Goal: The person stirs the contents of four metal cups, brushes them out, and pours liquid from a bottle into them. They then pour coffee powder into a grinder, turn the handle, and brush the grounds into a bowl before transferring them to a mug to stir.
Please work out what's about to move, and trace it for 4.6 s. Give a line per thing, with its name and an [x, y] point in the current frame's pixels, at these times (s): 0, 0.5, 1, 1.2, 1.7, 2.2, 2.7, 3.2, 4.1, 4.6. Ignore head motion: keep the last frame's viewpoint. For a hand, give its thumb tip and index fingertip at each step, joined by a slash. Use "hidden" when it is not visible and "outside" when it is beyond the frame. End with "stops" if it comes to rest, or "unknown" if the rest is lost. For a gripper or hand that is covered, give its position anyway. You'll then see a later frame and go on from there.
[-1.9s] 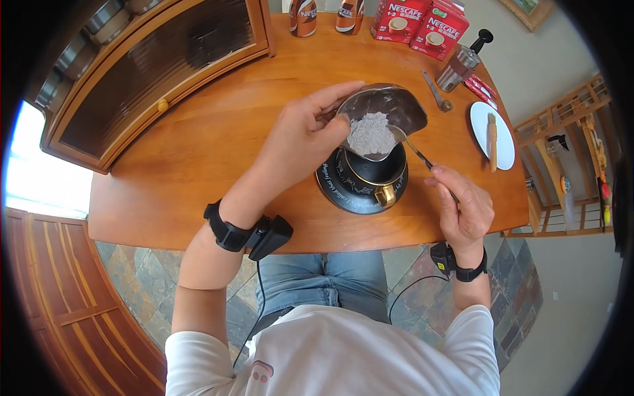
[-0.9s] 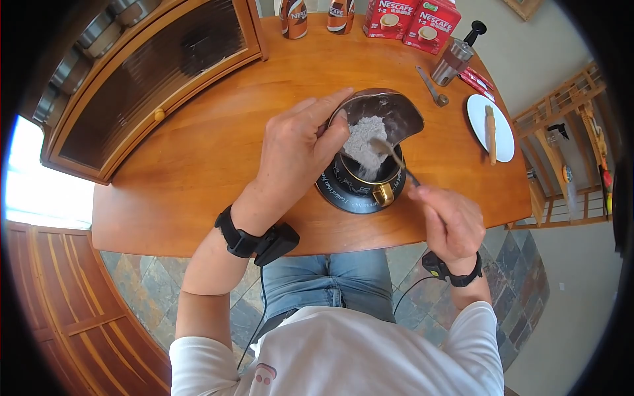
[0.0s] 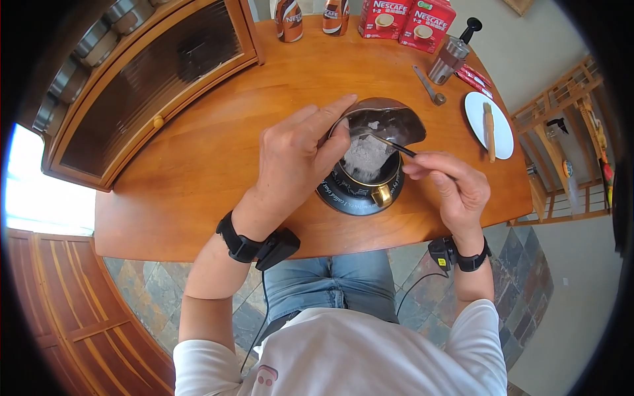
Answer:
dark brown ceramic bowl: [378, 132] [377, 128] [379, 126] [381, 124] [386, 124] [386, 126] [385, 124] [385, 125] [384, 125] [375, 113]
small black-handled spoon: [396, 147] [416, 147] [422, 150] [414, 169] [415, 154] [414, 153] [417, 164] [413, 166] [416, 154] [408, 173]
right hand: [428, 169]/[420, 159] [439, 167]/[432, 155] [440, 181]/[438, 168] [437, 196]/[436, 184] [436, 184]/[432, 172] [439, 180]/[432, 169] [442, 186]/[435, 174] [440, 186]/[430, 175] [440, 179]/[429, 168] [434, 187]/[426, 174]

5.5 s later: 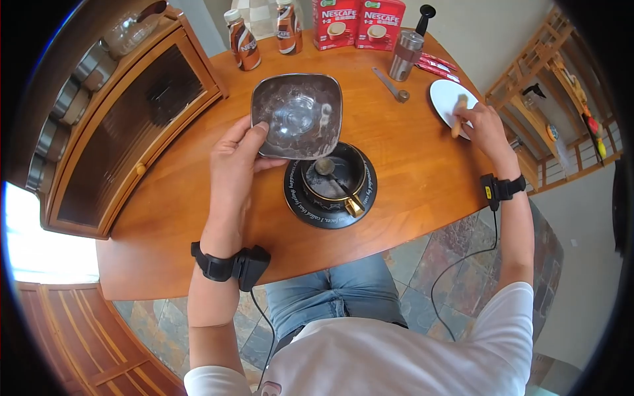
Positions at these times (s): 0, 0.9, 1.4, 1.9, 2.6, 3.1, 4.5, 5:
dark brown ceramic bowl: [296, 116] [302, 122] [313, 130] [319, 132] [318, 133] [328, 138] [310, 129] [293, 119]
wooden-handled brush: [459, 116] [350, 99] [369, 99] [389, 135] [399, 169] [395, 161] [408, 158] [401, 165]
left hand: [263, 124]/[271, 114] [263, 116]/[283, 108] [272, 120]/[284, 103] [283, 128]/[287, 102] [282, 136]/[283, 108] [291, 142]/[297, 110] [269, 128]/[271, 109] [257, 122]/[272, 113]
right hand: [470, 123]/[458, 109] [367, 99]/[356, 85] [382, 112]/[371, 100] [406, 137]/[399, 119] [404, 177]/[407, 159] [406, 165]/[399, 147] [433, 157]/[420, 144] [428, 164]/[415, 152]

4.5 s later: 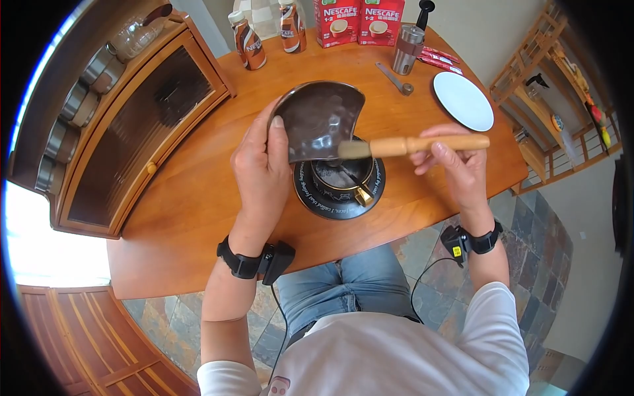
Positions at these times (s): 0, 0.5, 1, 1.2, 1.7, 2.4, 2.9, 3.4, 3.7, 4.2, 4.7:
dark brown ceramic bowl: [318, 121] [302, 111] [319, 120] [323, 120] [317, 120] [320, 127] [328, 130] [328, 121] [311, 112] [293, 104] [352, 90]
wooden-handled brush: [413, 146] [407, 153] [405, 160] [407, 148] [405, 162] [402, 119] [403, 125] [406, 157] [407, 147] [456, 137] [468, 112]
left hand: [278, 121]/[279, 103] [266, 115]/[280, 107] [280, 121]/[280, 103] [283, 123]/[282, 105] [279, 120]/[284, 109] [272, 108]/[303, 126] [294, 121]/[303, 108] [281, 130]/[284, 98] [262, 113]/[273, 100] [257, 108]/[270, 114] [321, 82]/[322, 90]
right hand: [438, 144]/[425, 131] [433, 150]/[420, 140] [414, 162]/[409, 143] [418, 155]/[412, 138] [422, 159]/[414, 142] [408, 132]/[407, 111] [414, 136]/[407, 123] [417, 153]/[410, 141] [417, 152]/[407, 136] [454, 145]/[459, 128] [478, 128]/[469, 110]

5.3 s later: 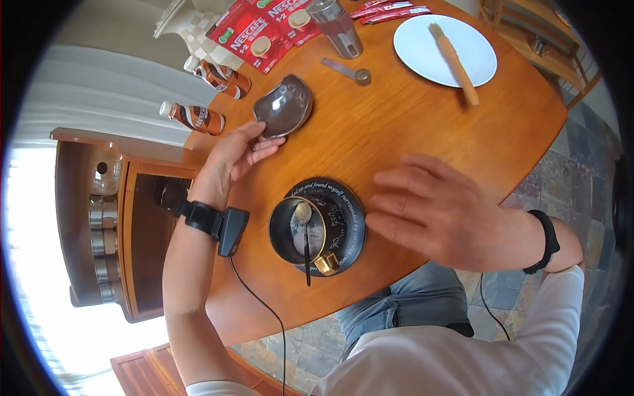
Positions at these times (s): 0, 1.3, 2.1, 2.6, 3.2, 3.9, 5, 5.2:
dark brown ceramic bowl: [283, 107] [281, 92] stops
small black-handled spoon: [306, 245] [290, 196] [287, 232] [286, 230] [285, 217] [302, 220] [301, 222] [281, 223]
black mug with gold handle: [301, 232] [301, 232] [293, 245] stops
left hand: [260, 121]/[266, 123] [309, 264]/[269, 205] [332, 279]/[249, 214] [293, 275]/[264, 212] [299, 285]/[270, 215] stops
right hand: [409, 234]/[386, 214] [267, 196]/[283, 193] [268, 237]/[277, 236] [269, 240]/[273, 238] [267, 227]/[275, 223] [269, 225]/[282, 222] [261, 224]/[286, 222] [254, 227]/[277, 225]

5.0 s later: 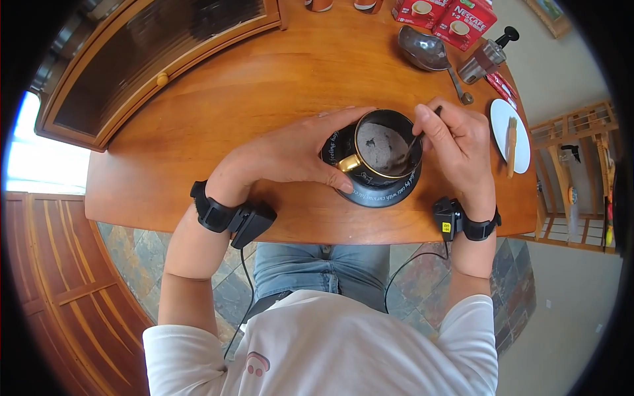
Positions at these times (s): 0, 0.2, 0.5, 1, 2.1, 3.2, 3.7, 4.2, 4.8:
small black-handled spoon: [414, 143] [393, 128] [417, 143] [417, 142] [419, 135] [418, 131] [419, 133] [418, 137] [418, 138]
right hand: [414, 114]/[415, 132] [407, 110]/[406, 127] [416, 113]/[418, 133] [417, 111]/[418, 132] [421, 103]/[420, 126] stops

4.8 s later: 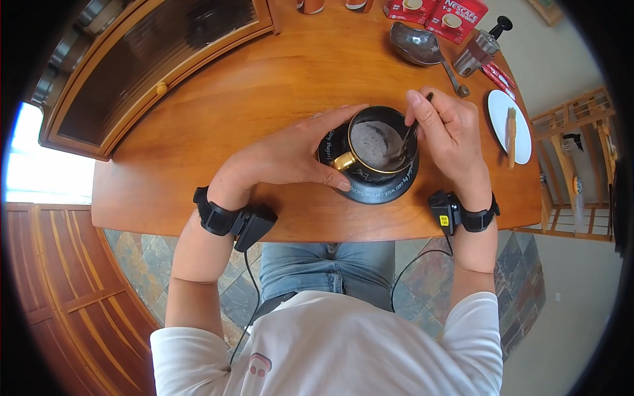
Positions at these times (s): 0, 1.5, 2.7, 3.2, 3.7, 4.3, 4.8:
small black-handled spoon: [410, 132] [393, 140] [401, 118] [388, 120] [386, 134] [383, 137] [409, 132]
right hand: [408, 99]/[411, 118] [399, 107]/[398, 136] [397, 102]/[406, 115] [394, 106]/[393, 116] [390, 113]/[387, 129] [391, 108]/[389, 137] [404, 100]/[409, 119]

